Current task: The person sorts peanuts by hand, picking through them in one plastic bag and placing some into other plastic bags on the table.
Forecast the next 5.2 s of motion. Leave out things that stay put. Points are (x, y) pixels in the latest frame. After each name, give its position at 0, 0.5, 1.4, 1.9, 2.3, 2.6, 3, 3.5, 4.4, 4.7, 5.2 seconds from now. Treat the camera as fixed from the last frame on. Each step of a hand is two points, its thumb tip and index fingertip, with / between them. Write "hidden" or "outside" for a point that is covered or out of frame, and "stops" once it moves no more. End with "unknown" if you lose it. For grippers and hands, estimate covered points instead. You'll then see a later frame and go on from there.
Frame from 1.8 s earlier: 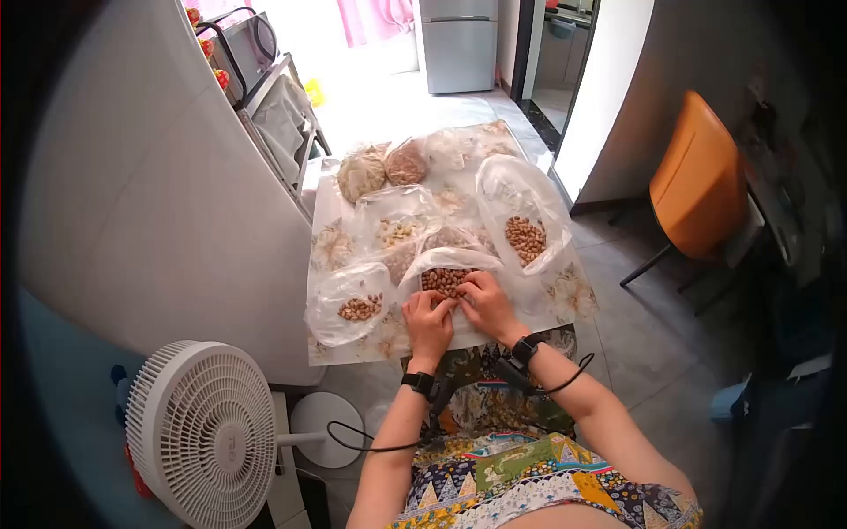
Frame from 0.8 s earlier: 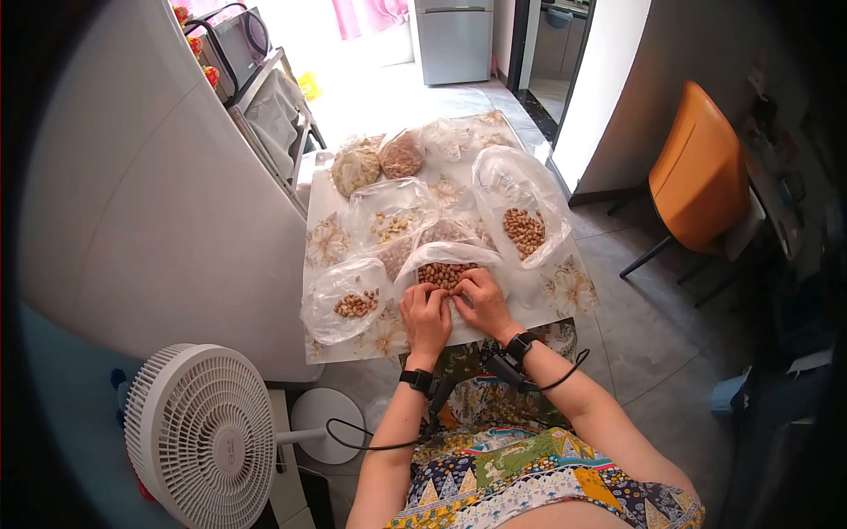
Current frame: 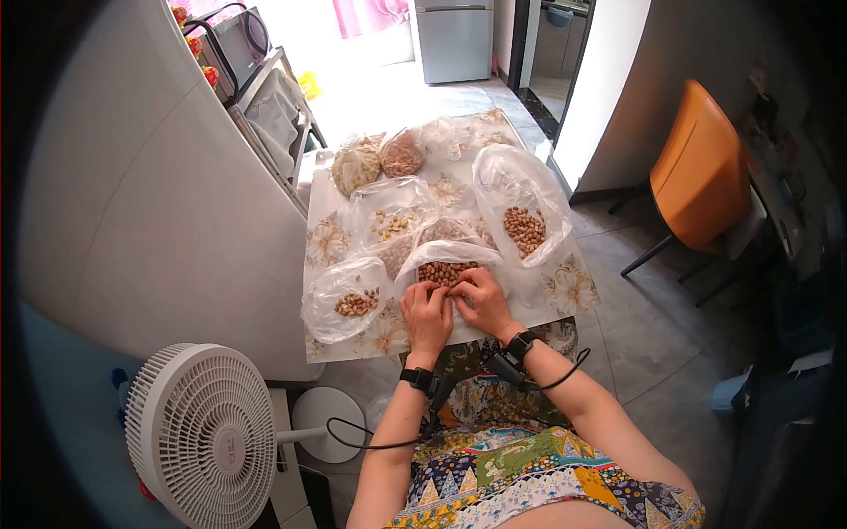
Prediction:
right hand: (458, 297)/(458, 293) (459, 297)/(460, 291) (456, 300)/(459, 294) (454, 300)/(457, 295) (455, 300)/(458, 294) (473, 285)/(470, 276) (471, 292)/(464, 280) (462, 295)/(463, 287) (464, 298)/(462, 290) (460, 295)/(463, 288) (457, 294)/(459, 286)

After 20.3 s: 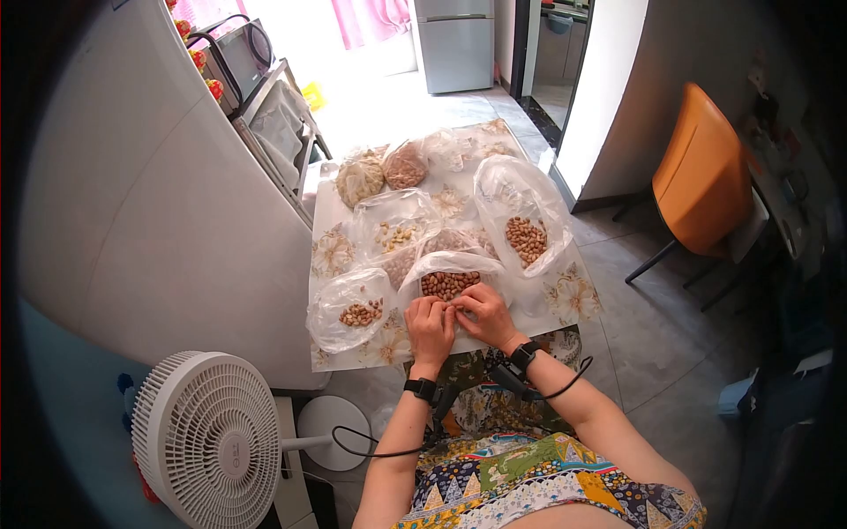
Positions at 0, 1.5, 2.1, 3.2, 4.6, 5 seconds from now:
peanut: (450, 303) (450, 303) (449, 304) (450, 304) (482, 283) (552, 258)
right hand: (457, 312)/(457, 305) (456, 312)/(458, 306) (456, 312)/(458, 305) (457, 312)/(459, 306) (488, 289)/(491, 281) (556, 262)/(560, 258)

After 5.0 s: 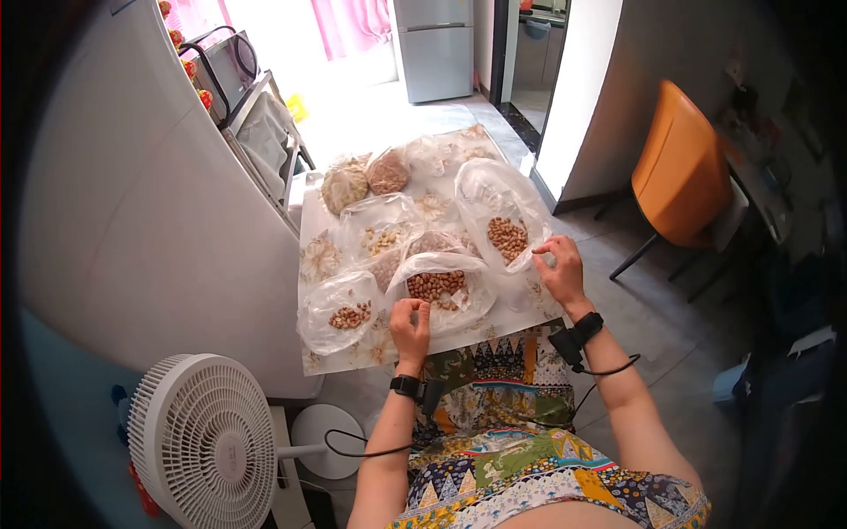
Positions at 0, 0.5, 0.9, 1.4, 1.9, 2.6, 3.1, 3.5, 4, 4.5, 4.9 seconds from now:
right hand: (537, 256)/(541, 252) (472, 292)/(471, 286) (449, 309)/(453, 304) (450, 305)/(454, 301) (437, 311)/(440, 305) stops

